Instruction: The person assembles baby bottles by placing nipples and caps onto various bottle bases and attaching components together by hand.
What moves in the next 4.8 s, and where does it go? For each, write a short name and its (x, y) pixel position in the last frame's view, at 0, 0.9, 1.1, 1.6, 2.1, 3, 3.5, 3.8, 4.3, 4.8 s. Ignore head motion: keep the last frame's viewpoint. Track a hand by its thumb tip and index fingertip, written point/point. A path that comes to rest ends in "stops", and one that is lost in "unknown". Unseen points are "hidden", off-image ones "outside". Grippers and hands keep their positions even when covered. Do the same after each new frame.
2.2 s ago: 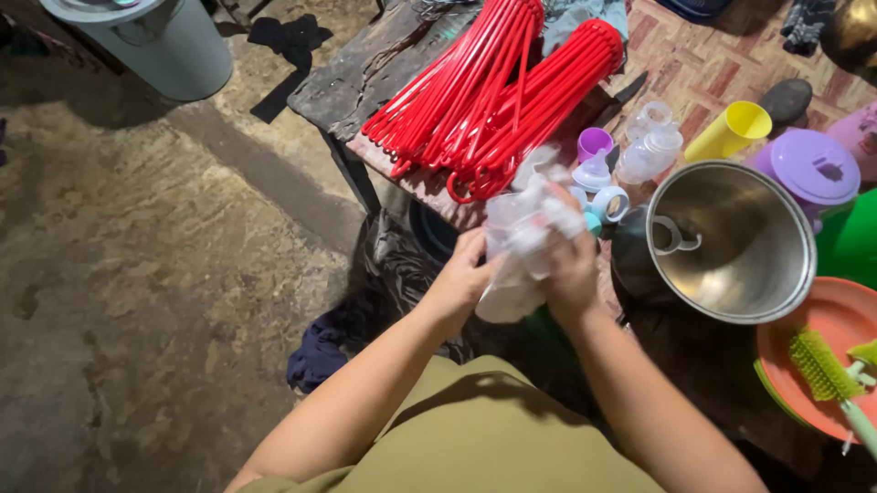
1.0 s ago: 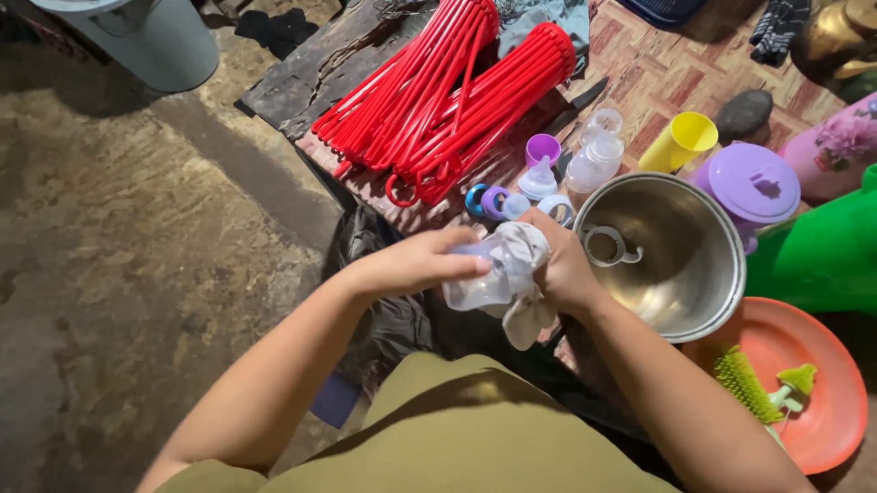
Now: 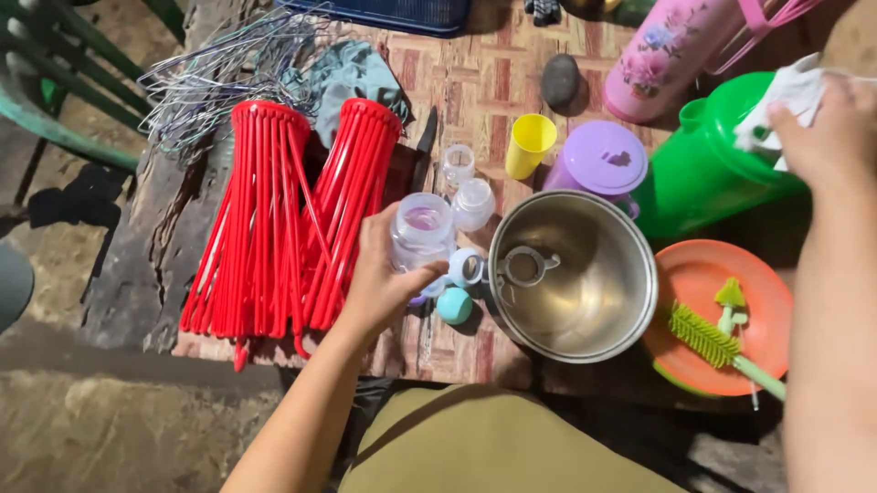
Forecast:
white cloth: (784, 107) (790, 131) (790, 131) (790, 131) (790, 131) (790, 131) (790, 131) (790, 131) (790, 131) hidden
clear contoured baby bottle: (422, 236) (390, 241) (390, 185) (415, 166) (418, 169) (407, 183) (413, 215) (379, 246) (371, 333) (340, 335)
white bottle handle ring: (523, 267) hidden hidden (611, 248) (606, 313) (720, 273) (698, 277) (683, 271) stops
clear silicone nipple: (417, 282) (417, 282) (417, 282) (417, 282) (417, 282) (417, 282) (417, 282) (417, 282) (417, 282) (394, 287)
left hand: (445, 268)/(403, 204) (401, 269)/(387, 214) (405, 211)/(375, 153) (421, 176)/(409, 139) (421, 176)/(416, 140) (420, 199)/(387, 151) (430, 229)/(379, 181) (388, 263)/(351, 230) (381, 346)/(352, 311) (358, 371)/(326, 315)
right hand: (784, 111)/(826, 76) (535, 266)/(533, 268) (532, 274)/(531, 271) (641, 285)/(639, 278) (650, 349)/(646, 335) (718, 315)/(707, 294) (698, 300)/(703, 286) (642, 274)/(647, 259) (517, 290)/(498, 277) (385, 292)/(381, 276)

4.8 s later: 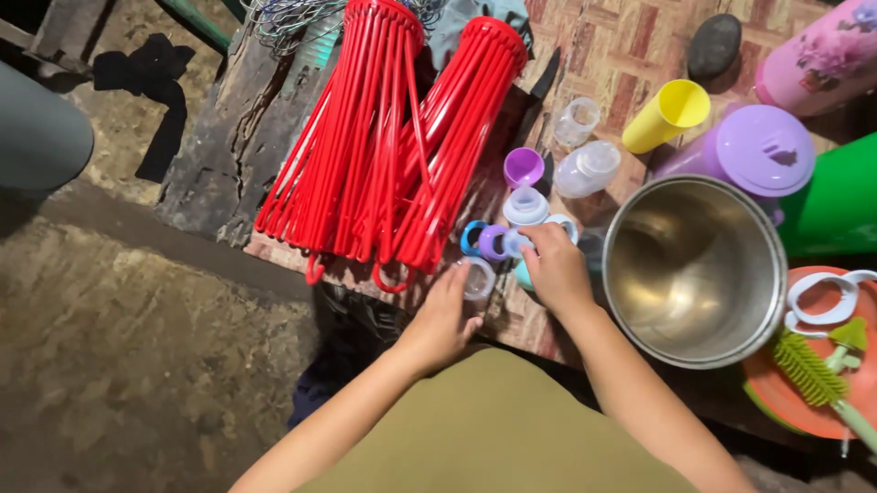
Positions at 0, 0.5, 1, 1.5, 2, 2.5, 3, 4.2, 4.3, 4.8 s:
clear contoured baby bottle: (474, 281) (454, 267) stops
clear silicone nipple: (515, 242) (499, 225) (463, 210) (473, 211) (486, 218) (499, 225) (514, 233) hidden hidden (489, 214)
purple bottle collar ring: (493, 242) (493, 242) (505, 249) (512, 211) (492, 230) (488, 238) (487, 241) (490, 209) (490, 209) (474, 210)
left hand: (482, 319)/(465, 258) (467, 212)/(486, 207) (435, 158)/(488, 179) (438, 153)/(498, 173) (486, 201)/(521, 201) (478, 210)/(499, 219) (455, 189)/(500, 230) (473, 179)/(494, 190) (470, 178)/(494, 189) (451, 187)/(473, 177)
right hand: (521, 246)/(521, 230) (507, 234)/(511, 217) (506, 277)/(507, 228) (491, 245)/(528, 188) (475, 242)/(508, 235) (480, 242)/(499, 251) (491, 265)/(505, 249) (498, 187)/(502, 197) (499, 186)/(501, 193) (488, 183)/(488, 192)

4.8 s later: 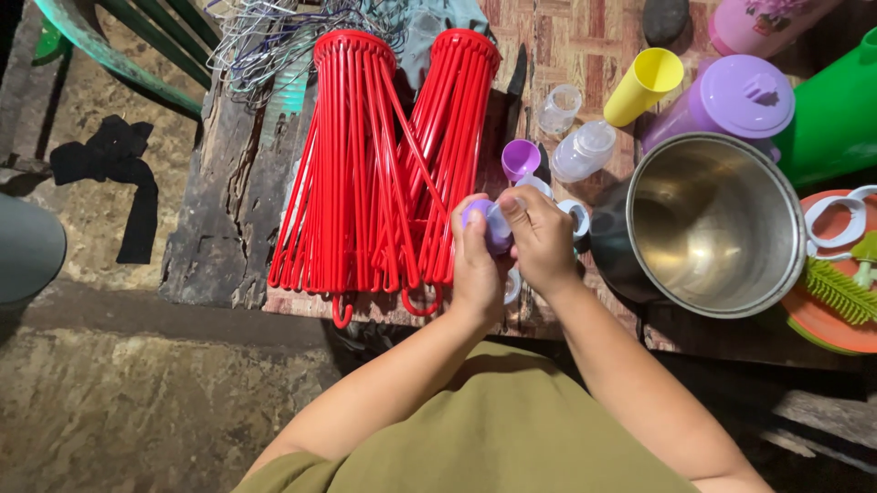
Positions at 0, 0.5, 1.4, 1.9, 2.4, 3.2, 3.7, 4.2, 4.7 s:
clear silicone nipple: (500, 226) (509, 214) (511, 207) (512, 218) (524, 206) (518, 212) (485, 219) (439, 236) (425, 235)
purple bottle collar ring: (486, 225) (496, 217) (499, 220) (495, 221) (513, 214) (506, 218) (478, 228) (433, 243) (420, 239)
purple bottle cap: (521, 159) (521, 159) (521, 159) (521, 159) (521, 159) (521, 159) (521, 159) (521, 159) (484, 135)
left hand: (469, 209)/(484, 194) (470, 189)/(496, 196) (470, 190)/(498, 190) (470, 174)/(515, 192) (486, 178)/(509, 174) (474, 186)/(502, 184) (454, 184)/(493, 187) (379, 211)/(442, 197) (367, 210)/(425, 195)
right hand: (505, 197)/(502, 206) (493, 225)/(491, 178) (513, 194)/(487, 178) (507, 235)/(499, 187) (532, 214)/(521, 170) (523, 208)/(516, 177) (578, 186)/(571, 150) (531, 182)/(542, 151) (494, 154)/(501, 123)

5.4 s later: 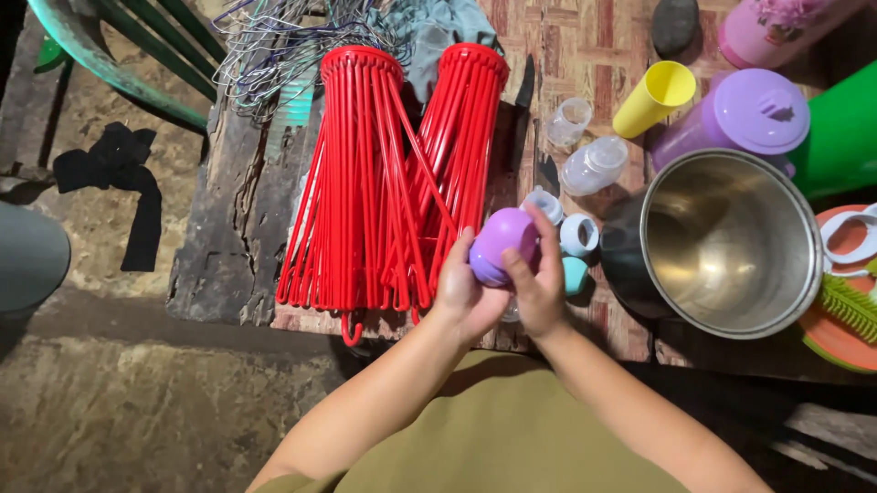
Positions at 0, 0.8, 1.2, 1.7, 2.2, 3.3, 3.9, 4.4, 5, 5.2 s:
purple bottle collar ring: (488, 262) (408, 284) (415, 272) (422, 239) (410, 234) (425, 226) (420, 227) (417, 228) (417, 230) (429, 231)
purple bottle cap: (508, 240) (417, 268) (419, 251) (407, 211) (390, 200) (415, 195) (409, 197) (406, 199) (409, 201) (423, 202)
small clear baby bottle: (569, 122) (569, 122) (569, 122) (568, 127) (564, 131) (579, 150) (578, 140) (552, 151) (549, 161) (547, 166)
left hand: (469, 229)/(516, 226) (388, 249)/(438, 239) (375, 237)/(434, 243) (382, 216)/(429, 221) (371, 210)/(410, 211) (386, 199)/(434, 203) (379, 201)/(431, 207) (375, 202)/(426, 205) (379, 203)/(423, 204) (391, 203)/(436, 208)
right hand: (506, 255)/(529, 210) (416, 286)/(429, 225) (496, 226)/(498, 180) (575, 127)/(581, 93) (580, 134)/(582, 123) (596, 138)/(605, 136) (593, 126)/(600, 125) (561, 134)/(568, 134) (558, 140)/(562, 136) (629, 169)/(631, 156)

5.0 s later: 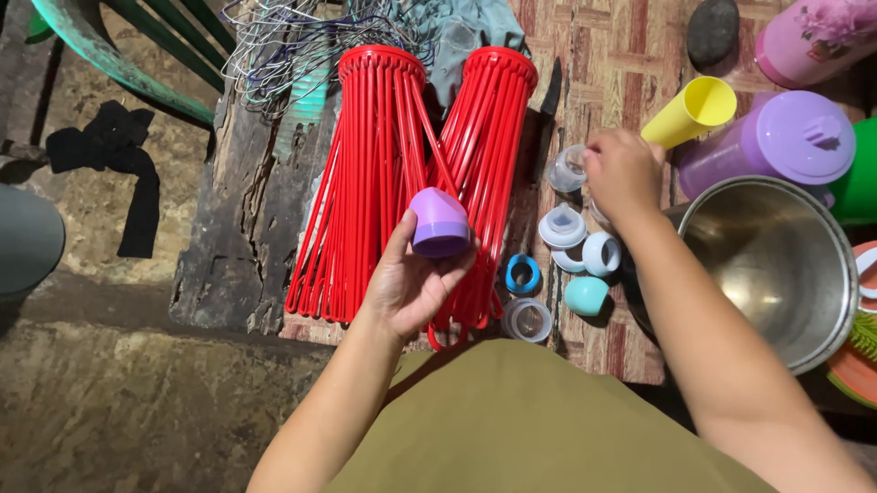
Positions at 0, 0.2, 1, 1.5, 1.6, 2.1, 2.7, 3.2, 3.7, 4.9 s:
purple bottle collar ring: (440, 240) (451, 241) (530, 244) (555, 258) (556, 249) hidden hidden (582, 148) stops
purple bottle cap: (437, 214) (449, 214) (510, 231) (542, 249) (546, 238) (579, 134) stops
wide clear silicone nipple: (634, 181) (634, 181) (634, 181) (649, 178) (671, 172) (777, 182) (778, 171) (603, 230) (528, 240) (616, 252)
left hand: (405, 213)/(446, 213) (417, 213)/(459, 218) (523, 231)/(520, 221) (567, 271)/(531, 226) (569, 261)/(544, 212) (591, 145)/(580, 105) (601, 144)/(594, 105) (558, 197)/(581, 202) (490, 200)/(532, 207) (579, 228)/(595, 206)
right hand: (586, 151)/(589, 147) (659, 187)/(662, 174) (621, 187)/(623, 152) (632, 175)/(633, 161) (657, 171)/(659, 154) (756, 183)/(759, 167) (753, 184)/(760, 167) (609, 229)/(612, 209) (574, 274)/(585, 232) (583, 294)/(621, 234)

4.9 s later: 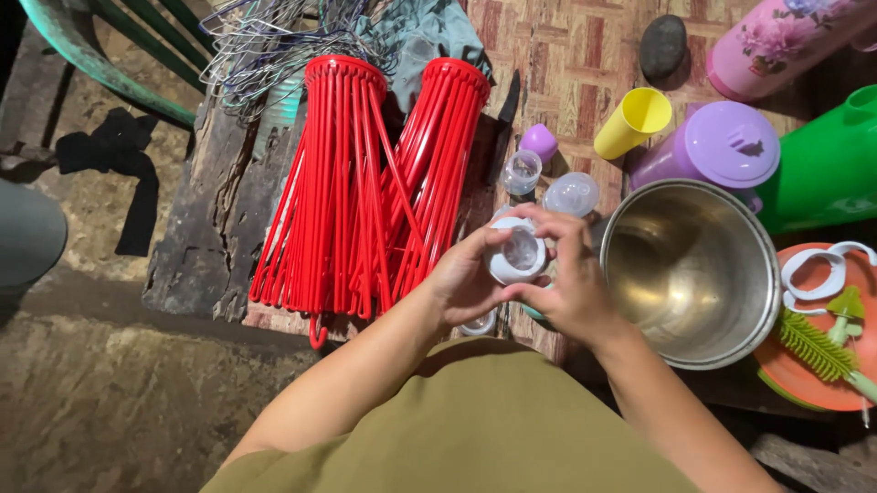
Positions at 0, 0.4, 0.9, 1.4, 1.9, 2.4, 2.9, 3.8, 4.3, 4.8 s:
wide clear silicone nipple: (519, 251) (520, 252) (521, 253) (520, 251) (517, 244) (508, 244) (494, 218) (452, 213) (518, 233) (512, 258)
white bottle collar ring: (518, 252) (512, 256) (516, 253) (516, 246) (504, 241) (496, 245) (488, 225) (450, 221) (499, 237) (495, 260)
clear dome bottle cap: (571, 196) (571, 196) (571, 196) (571, 196) (571, 196) (571, 196) (571, 196) (567, 189) (522, 234) (513, 259)
left hand: (504, 228)/(527, 207) (510, 235)/(532, 217) (509, 218)/(529, 223) (510, 220)/(526, 222) (488, 209)/(510, 203) (474, 221)/(491, 212) (476, 183)/(498, 183) (408, 177)/(465, 181) (470, 191)/(522, 195) (466, 209)/(524, 221)
right hand: (500, 293)/(540, 234) (512, 262)/(534, 254) (529, 253)/(540, 262) (523, 222)/(535, 239) (516, 232)/(526, 244) (516, 239)/(524, 247) (518, 229)/(529, 195) (574, 203)/(571, 154) (509, 271)/(492, 200) (502, 297)/(489, 224)

